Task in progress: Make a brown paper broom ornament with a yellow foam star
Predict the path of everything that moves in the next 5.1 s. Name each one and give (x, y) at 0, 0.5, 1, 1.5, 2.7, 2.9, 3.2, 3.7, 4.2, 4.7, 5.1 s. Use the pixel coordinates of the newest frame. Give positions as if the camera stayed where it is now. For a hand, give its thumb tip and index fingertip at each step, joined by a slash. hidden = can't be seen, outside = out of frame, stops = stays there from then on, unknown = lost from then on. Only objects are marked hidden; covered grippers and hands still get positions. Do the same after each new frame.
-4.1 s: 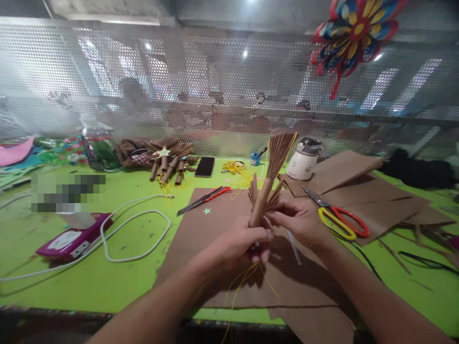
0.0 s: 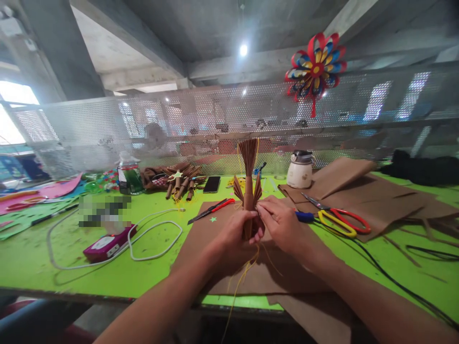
brown paper broom with yellow string: (249, 189) (250, 189) (251, 188) (246, 186) (243, 187) (244, 186) (227, 180) (218, 168) (232, 183) (239, 190) (237, 190)
left hand: (261, 225)/(259, 229) (259, 219)/(260, 228) (258, 217)/(259, 229) (254, 211)/(261, 226) (252, 209)/(254, 218) (251, 208)/(255, 221) (237, 194)/(239, 204) (225, 177)/(231, 185) (241, 197)/(246, 206) (240, 202)/(245, 207) (243, 205)/(244, 207)
right hand: (259, 207)/(256, 218) (259, 207)/(255, 211) (257, 209)/(256, 212) (259, 206)/(258, 204) (257, 204)/(255, 205) (255, 207)/(251, 208) (258, 213)/(255, 211) (252, 211)/(252, 218) (233, 219)/(237, 227) (241, 221)/(244, 230) (240, 224)/(244, 236)

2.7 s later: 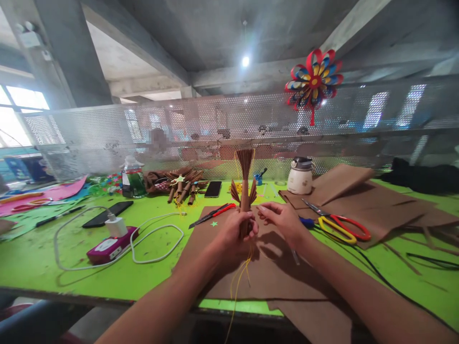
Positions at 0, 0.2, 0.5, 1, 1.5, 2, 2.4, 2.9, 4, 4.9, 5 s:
brown paper broom with yellow string: (245, 192) (246, 191) (229, 184) (222, 173) (234, 188) (241, 194) (239, 194) (194, 197) (201, 218) stops
left hand: (253, 214)/(256, 223) (252, 213)/(256, 225) (238, 198)/(241, 208) (228, 182)/(233, 190) (243, 202)/(247, 210) (242, 206)/(247, 211) (244, 209)/(245, 211) (194, 204)/(196, 204) (197, 212)/(192, 217) (265, 242)/(262, 245) (270, 259)/(271, 244)
right hand: (258, 209)/(256, 210) (257, 212)/(252, 213) (259, 217)/(257, 216) (253, 216)/(253, 222) (235, 223)/(238, 231) (243, 225)/(245, 234) (242, 228)/(245, 240) (238, 274)/(233, 274) (249, 241)/(244, 244) (313, 290)/(296, 285) (307, 280)/(298, 281)

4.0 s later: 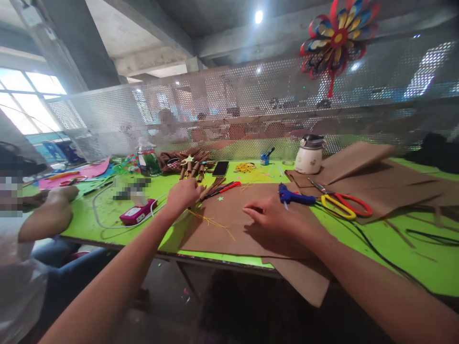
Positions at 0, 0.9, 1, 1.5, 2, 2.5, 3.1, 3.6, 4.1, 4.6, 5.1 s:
large brown paper sheet: (245, 220) (245, 220) (245, 220) (251, 205) (253, 199) (255, 197) (252, 206) (253, 209) (252, 196) (254, 197) (251, 203)
light blue sheets: hidden hidden hidden (247, 241) (247, 241) (248, 238) (262, 239) (269, 240) (268, 214) (270, 217) (283, 226)
small yellow square sheet: hidden hidden hidden hidden hidden hidden hidden hidden (219, 231) (214, 233) (220, 248)
left hand: (202, 188)/(198, 192) (262, 214)/(259, 217) (264, 227)/(267, 216) (250, 221)/(248, 227) (253, 207)/(250, 213) (252, 209)/(248, 217) (248, 244)/(263, 228) (247, 232)/(255, 233) (240, 214)/(248, 214) (242, 214)/(255, 214) (242, 228)/(247, 228)
right hand: (246, 212)/(242, 215) (299, 252)/(285, 248) (295, 244)/(288, 246) (288, 213)/(285, 216) (299, 244)/(293, 236) (311, 242)/(308, 246) (304, 226)/(300, 227) (308, 243)/(306, 247) (320, 297)/(299, 273) (209, 272)/(217, 239) (242, 249)/(234, 253)

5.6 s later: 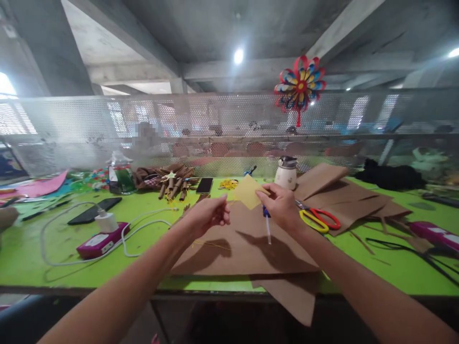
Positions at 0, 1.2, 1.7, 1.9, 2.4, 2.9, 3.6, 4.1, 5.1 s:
small yellow square sheet: (248, 192) (245, 206) (243, 208) (243, 210) (245, 209) (245, 209) (245, 211) (246, 211) (249, 213)
left hand: (228, 195)/(229, 213) (242, 199)/(257, 207) (250, 208)/(254, 214) (249, 207)/(253, 217) (247, 214)/(248, 224) (249, 216)/(251, 225) (243, 218)/(241, 221) (250, 221)/(250, 225) (257, 224)/(256, 234)
right hand: (257, 194)/(256, 194) (251, 207)/(255, 212) (250, 207)/(251, 211) (249, 209)/(254, 219) (251, 208)/(256, 217) (248, 214)/(252, 219) (259, 214)/(253, 205) (253, 221)/(251, 220) (249, 216)/(252, 218)

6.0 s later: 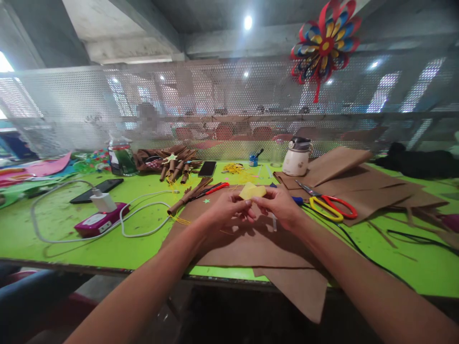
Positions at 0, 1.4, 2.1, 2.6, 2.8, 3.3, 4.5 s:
right hand: (252, 199)/(251, 198) (264, 187)/(262, 183) (254, 197)/(256, 197) (255, 196)/(256, 188) (255, 196)/(254, 187) (263, 206)/(252, 189) (256, 196)/(261, 193)

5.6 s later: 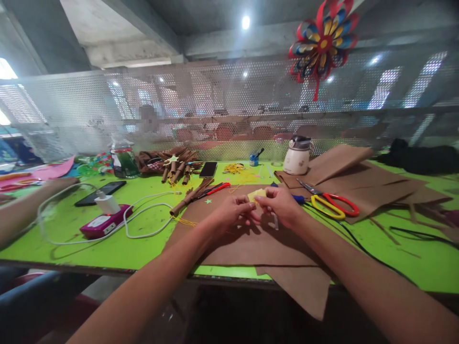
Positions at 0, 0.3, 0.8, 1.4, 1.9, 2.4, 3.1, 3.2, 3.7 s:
left hand: (260, 205)/(255, 212) (260, 204)/(257, 210) (260, 203)/(256, 210) (257, 203)/(257, 211) (253, 201)/(252, 207) (251, 200)/(250, 200) (254, 199)/(254, 206) stops
right hand: (253, 198)/(260, 201) (254, 197)/(261, 201) (253, 195)/(260, 200) (255, 195)/(255, 199) (258, 203)/(253, 199) (258, 200)/(253, 199) (256, 203)/(250, 202) (258, 201)/(252, 193) (254, 196)/(257, 202)

